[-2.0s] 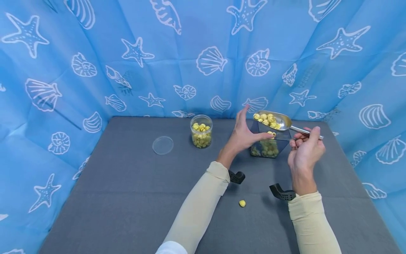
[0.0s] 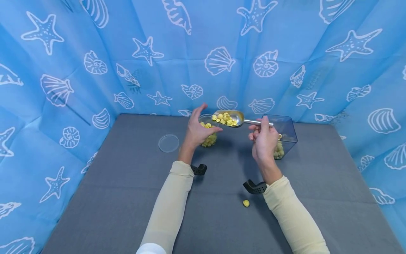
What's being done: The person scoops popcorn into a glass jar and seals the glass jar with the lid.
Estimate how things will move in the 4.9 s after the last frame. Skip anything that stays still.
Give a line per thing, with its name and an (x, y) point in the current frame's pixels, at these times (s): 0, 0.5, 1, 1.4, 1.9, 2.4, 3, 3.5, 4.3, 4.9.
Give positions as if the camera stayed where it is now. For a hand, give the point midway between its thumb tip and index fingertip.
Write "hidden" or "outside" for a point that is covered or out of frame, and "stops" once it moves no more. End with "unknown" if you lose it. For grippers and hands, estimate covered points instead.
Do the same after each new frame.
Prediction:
metal scoop: (237, 119) (233, 121) (231, 122) (229, 121) (226, 120) (226, 120) (240, 113) (263, 110) (292, 116) (290, 124)
scoopful of yellow popcorn: (224, 119) (222, 121) (220, 123) (218, 123) (208, 125) hidden hidden hidden hidden hidden
left hand: (218, 115) (217, 118) (217, 118) (217, 119) (216, 119) (216, 119) (218, 119) (224, 116) (269, 122) (276, 129)
right hand: (264, 118) (261, 119) (258, 119) (257, 117) (253, 114) (253, 115) (270, 110) (294, 109) (326, 114) (320, 119)

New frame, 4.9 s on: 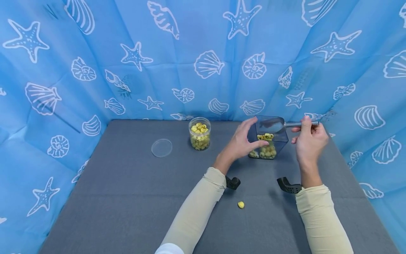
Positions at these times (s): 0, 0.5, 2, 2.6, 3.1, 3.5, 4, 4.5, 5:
metal scoop: (278, 125) (268, 130) (271, 135) stops
single yellow popcorn piece: (241, 205) (241, 205) (241, 205) (261, 162) hidden hidden hidden hidden hidden
left hand: (266, 130) (265, 129) (256, 186) (269, 165) (258, 130) (231, 130) (199, 129) (174, 132) (165, 136)
right hand: (307, 119) (290, 121) (294, 119) (293, 121) (293, 122) (274, 124) (242, 129) (225, 131) (215, 130)

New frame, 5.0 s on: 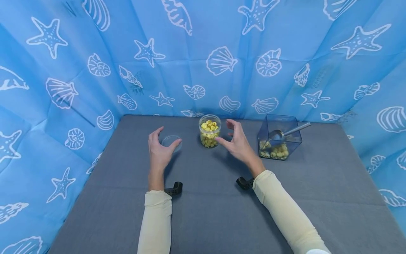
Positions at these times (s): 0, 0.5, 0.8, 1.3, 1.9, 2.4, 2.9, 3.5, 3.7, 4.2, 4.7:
translucent round jar lid: (172, 143) (172, 143) (172, 143) (172, 143) (172, 142) (177, 137) (184, 131) (189, 127) (193, 123) (203, 119) (211, 121)
left hand: (175, 133) (175, 137) (176, 138) (176, 141) (176, 140) (179, 133) (188, 128) (194, 122) (197, 119) (210, 114) (219, 116)
right hand: (225, 128) (219, 126) (215, 128) (213, 128) (213, 128) stops

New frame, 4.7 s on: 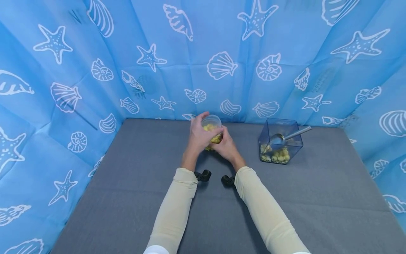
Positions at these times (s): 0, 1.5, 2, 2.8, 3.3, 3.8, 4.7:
left hand: (219, 120) (224, 125) (213, 124) (214, 132) stops
right hand: (216, 134) (215, 134) (225, 132) (204, 122) (205, 123) (206, 122) (207, 120)

